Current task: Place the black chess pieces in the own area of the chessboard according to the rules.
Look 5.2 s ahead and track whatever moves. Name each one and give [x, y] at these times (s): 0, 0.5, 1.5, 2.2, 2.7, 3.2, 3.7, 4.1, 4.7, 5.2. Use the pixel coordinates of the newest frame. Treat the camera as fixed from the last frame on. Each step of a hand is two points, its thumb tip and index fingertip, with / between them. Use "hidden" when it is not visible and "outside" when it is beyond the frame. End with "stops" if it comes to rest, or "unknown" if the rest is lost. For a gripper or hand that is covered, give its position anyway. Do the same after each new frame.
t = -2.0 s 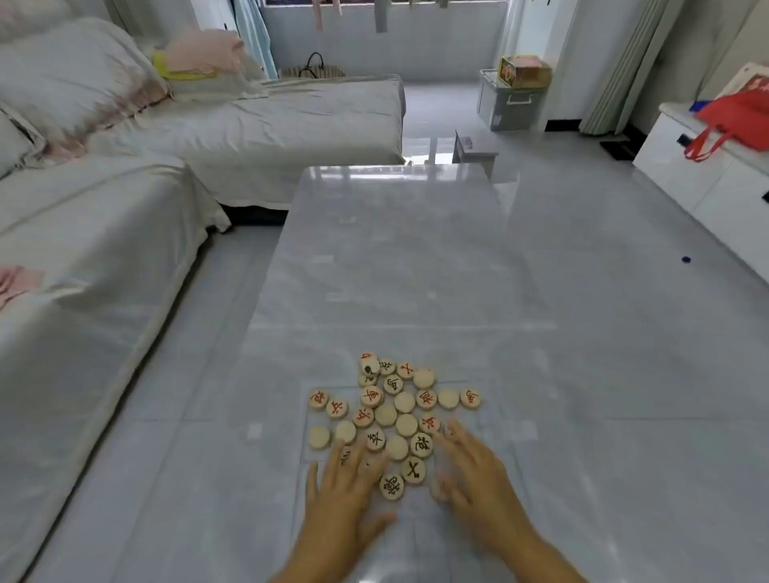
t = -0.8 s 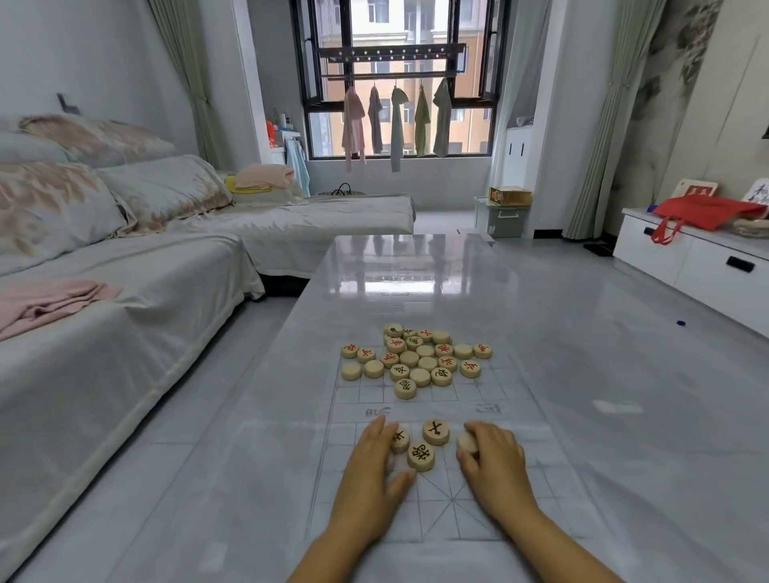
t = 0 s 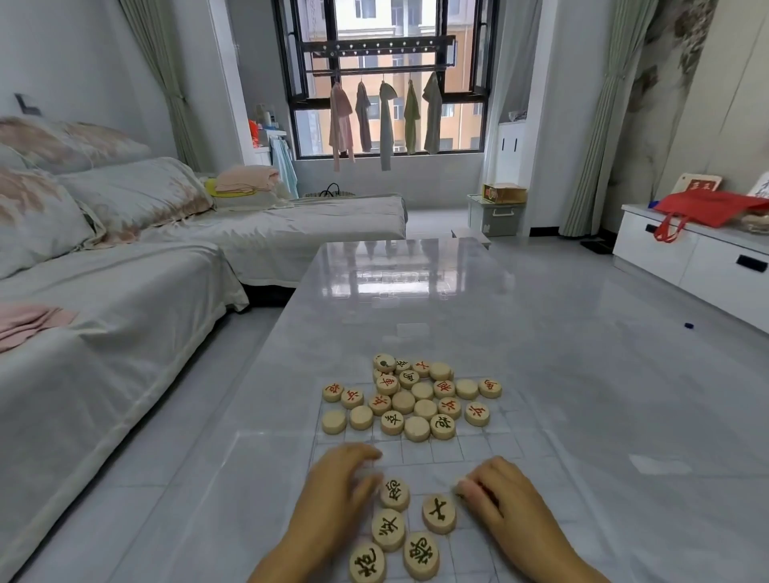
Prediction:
black soldier chess piece: [361, 416] [365, 442] [361, 477] [370, 482] stops
black chariot chess piece: [417, 428] [411, 425] [461, 472] [450, 473] stops
black horse chess piece: hidden hidden hidden hidden hidden hidden hidden [402, 443] [408, 454] [413, 458]
black soldier chess piece: [392, 421] [392, 421] [392, 421] [392, 421] [392, 421] [392, 421] [392, 421] [375, 443] hidden hidden
red soldier chess piece: hidden hidden [349, 429] [349, 429] [352, 427] [342, 465] [343, 463] [340, 459] hidden hidden
red cannon chess piece: hidden hidden hidden hidden hidden hidden hidden hidden [438, 422] [476, 454]
left hand: [380, 465]/[385, 443] [371, 444]/[370, 420] [357, 450]/[350, 478] [345, 483]/[336, 510] [358, 431]/[352, 411] [328, 444]/[333, 442] [356, 454]/[350, 432] [353, 450]/[348, 437] [415, 453]/[420, 418] [399, 444]/[409, 428]
right hand: [456, 481]/[463, 494] [416, 434]/[409, 410] [471, 455]/[487, 469] [476, 462]/[474, 473] [417, 415]/[417, 405] [406, 448]/[404, 440] [414, 405]/[405, 391] [403, 441]/[394, 422] [433, 429]/[428, 410] [475, 464]/[474, 448]

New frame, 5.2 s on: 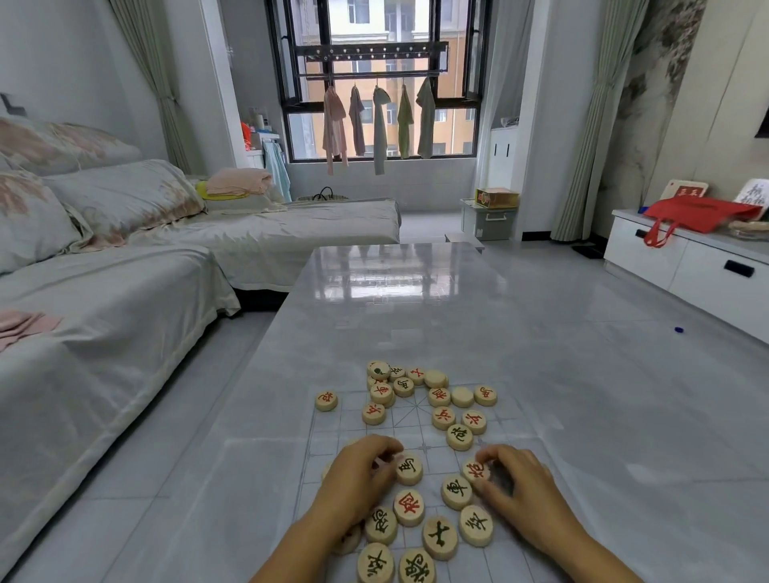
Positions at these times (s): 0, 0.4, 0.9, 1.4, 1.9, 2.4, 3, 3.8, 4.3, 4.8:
black elephant chess piece: hidden hidden hidden hidden hidden [498, 424] [490, 432] [488, 444] stops
red cannon chess piece: [476, 471] [456, 478] stops
red chariot chess piece: [461, 396] [458, 394] [488, 396] [485, 466] [471, 462] stops
red chariot chess piece: hidden hidden [339, 415] [340, 450] [352, 458] stops
left hand: [394, 455]/[404, 438] [380, 399]/[387, 375] [348, 407]/[341, 388] [327, 450]/[342, 428] [340, 436]/[336, 411] [348, 434]/[357, 426] [383, 375]/[378, 368] [364, 407]/[364, 390] [348, 549]/[322, 476] outside/[372, 529]
right hand: [472, 476]/[470, 458] [463, 391]/[456, 377] [480, 402]/[481, 385] [481, 475]/[476, 447] [432, 376]/[430, 356] [505, 406]/[512, 432] [493, 411]/[492, 423] [490, 413]/[484, 393] [489, 441]/[477, 414] [447, 565]/[447, 493]

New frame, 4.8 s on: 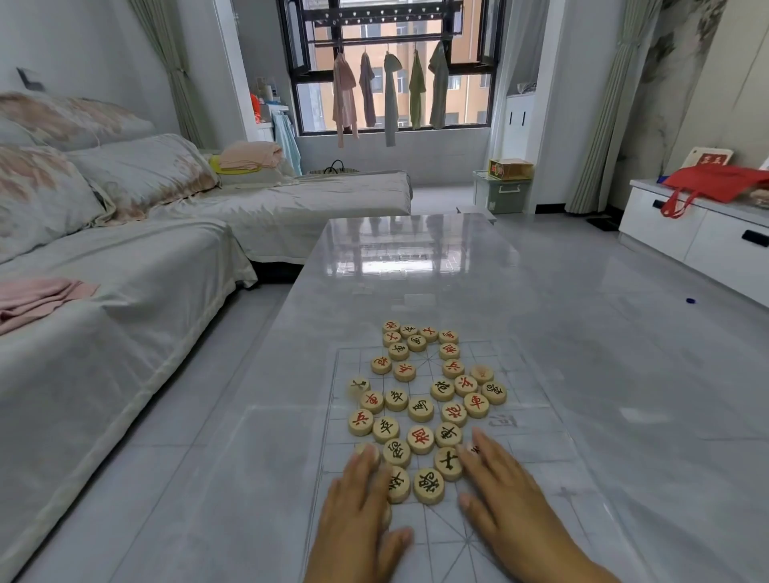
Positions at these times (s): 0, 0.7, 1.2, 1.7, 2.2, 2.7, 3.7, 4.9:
black general chess piece: [429, 486] [426, 530] [426, 533] [435, 540] stops
black advisor chess piece: [449, 462] [451, 501] [457, 521] stops
black advisor chess piece: [358, 387] [358, 387] [358, 387] [358, 387] [358, 387] [358, 387] [358, 387] [357, 457]
black chariot chess piece: [448, 434] [447, 441] [460, 463] [479, 490] stops
black soldier chess piece: [395, 398] [395, 398] [395, 398] [428, 422] [466, 449] [458, 458] stops
black elephant chess piece: [494, 392] [494, 392] [494, 392] [494, 392] [494, 392] [495, 391] [499, 467] [467, 431]
red soldier chess piece: [363, 449] [363, 449] [363, 449] [363, 449] [363, 449] [360, 451] hidden [402, 401]
left hand: [420, 532]/[390, 451] [437, 479]/[416, 419] [430, 506]/[417, 446] [410, 428]/[406, 394] [428, 506]/[412, 500] [364, 465]/[365, 430] [452, 398]/[453, 406] [363, 465]/[363, 423]
right hand: [455, 477]/[455, 423] [443, 455]/[437, 415] [451, 472]/[447, 433] [405, 406]/[387, 384] [478, 467]/[469, 416] [508, 403]/[495, 373] [496, 482]/[488, 448] [468, 447]/[459, 416]

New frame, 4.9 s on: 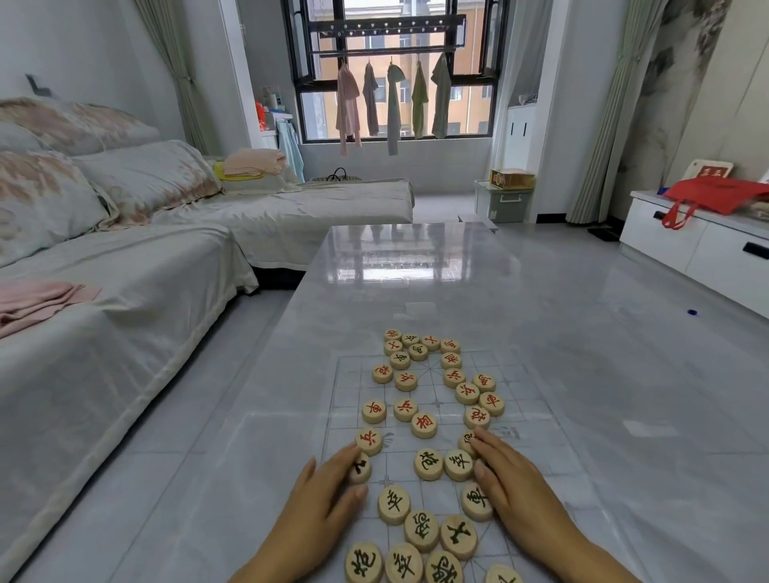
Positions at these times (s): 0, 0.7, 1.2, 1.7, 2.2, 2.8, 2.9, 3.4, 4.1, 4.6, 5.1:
black advisor chess piece: [358, 468] [367, 472] [367, 472] [367, 472] [367, 472] [367, 472] [367, 472] [367, 472] [367, 472] [367, 472] [360, 445]
black soldier chess piece: [404, 563] [404, 563] [404, 563] [404, 563] [404, 563] hidden hidden hidden hidden hidden outside
black elephant chess piece: [469, 442] [485, 458] stops
red soldier chess piece: [405, 409] [405, 409] [405, 409] [405, 409] [405, 409] [391, 397] [391, 388] hidden hidden hidden hidden
red soldier chess piece: [369, 440] [369, 440] [369, 440] [369, 440] [369, 440] [410, 410] [408, 401] hidden hidden hidden hidden
red cannon chess piece: [477, 417] hidden hidden hidden hidden [472, 393] [463, 385] [437, 357] [423, 346] hidden hidden
red chariot chess piece: [491, 403] hidden hidden hidden hidden hidden hidden hidden [436, 350] hidden hidden
red chariot chess piece: [374, 410] [374, 410] [374, 410] [374, 410] [374, 410] [374, 410] [365, 390] [359, 381] hidden hidden hidden
left hand: [363, 476]/[364, 433] [387, 380]/[396, 362] [374, 351]/[380, 347] [343, 414]/[347, 391] [362, 441]/[371, 427] [416, 433]/[420, 405] [414, 416]/[416, 394] [423, 383]/[420, 362] [415, 372]/[375, 350] [388, 419]/[358, 374] [420, 546]/[387, 435]
right hand: [470, 459]/[461, 427] [443, 367]/[434, 349] [415, 350]/[403, 337] [427, 400]/[420, 389] [459, 420]/[441, 407] [486, 414]/[464, 389] [477, 404]/[456, 382] [449, 383]/[434, 361] [433, 363]/[448, 343] [461, 393]/[461, 372] [473, 475]/[475, 421]

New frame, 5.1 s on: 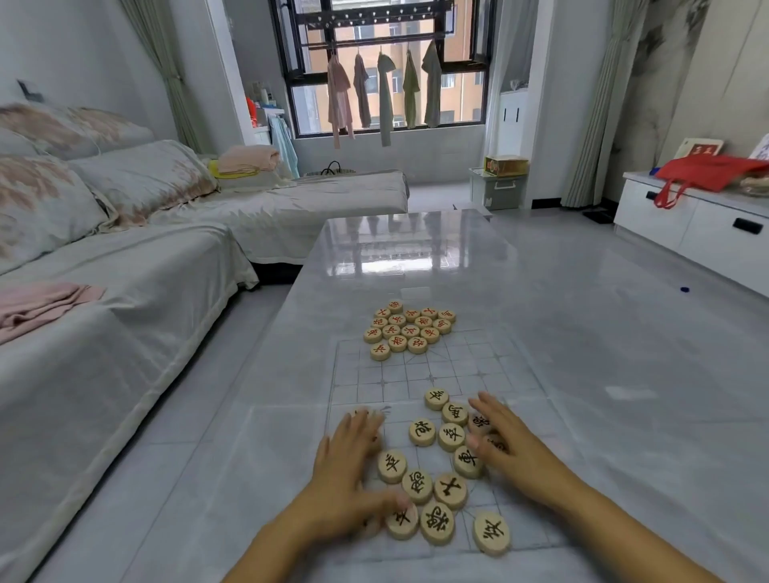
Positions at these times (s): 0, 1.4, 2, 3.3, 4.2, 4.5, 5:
black general chess piece: [437, 522] [424, 384] [423, 381] [460, 503] [466, 536] stops
black advisor chess piece: [451, 489] [435, 367] stops
black advisor chess piece: [359, 415] [371, 358] stops
black soldier chess piece: [402, 519] [401, 384] [400, 378] [416, 463] [402, 405] stops
black elephant chess piece: [417, 484] [411, 367] stops
black soldier chess piece: [491, 533] [454, 385] stops
black chariot chess piece: [469, 460] hidden hidden [452, 354] stops
black cannon chess piece: [422, 430] [412, 351] stops
black soldier chess piece: [452, 435] [432, 350] stops
left hand: [415, 496]/[383, 404] [425, 389]/[407, 348] [402, 393]/[386, 355] [421, 473]/[408, 431] [407, 401]/[391, 379] [387, 367]/[384, 360] [379, 355]/[372, 357]
right hand: [462, 435]/[465, 390] [427, 385]/[430, 347] [430, 376]/[433, 338] [456, 523]/[447, 476] [463, 560]/[459, 513] [469, 473]/[464, 463] [435, 360]/[439, 354]

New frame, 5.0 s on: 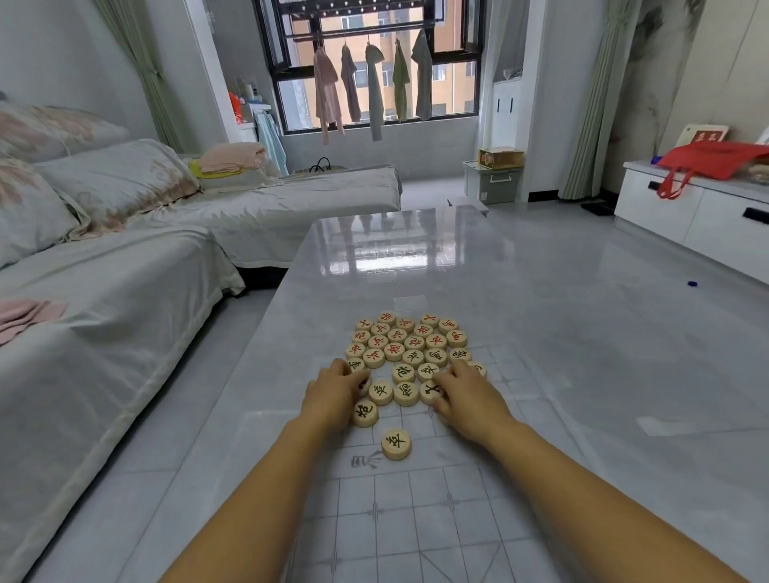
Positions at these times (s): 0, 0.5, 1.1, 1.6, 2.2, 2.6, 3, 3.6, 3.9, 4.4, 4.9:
black advisor chess piece: [431, 391] [437, 407] outside outside outside outside outside outside outside hidden hidden
black advisor chess piece: [361, 385] [355, 482] outside outside outside outside outside outside outside hidden hidden
black horse chess piece: [474, 373] [474, 373] [474, 373] [474, 373] [474, 373] [474, 373] [474, 373] [474, 373] [474, 373] [474, 373] [481, 391]
left hand: [368, 383]/[360, 385] [374, 490]/[359, 456] outside/[413, 572] outside outside/[441, 577] outside outside [375, 537]/[379, 508] [365, 444]/[353, 412] [373, 415]/[355, 390] [371, 414]/[352, 385]
right hand: [433, 390]/[438, 381] [428, 401]/[434, 386] outside/[507, 550] outside outside outside outside outside/[524, 547] [502, 458]/[497, 428] [477, 389]/[485, 356] [479, 394]/[483, 377]

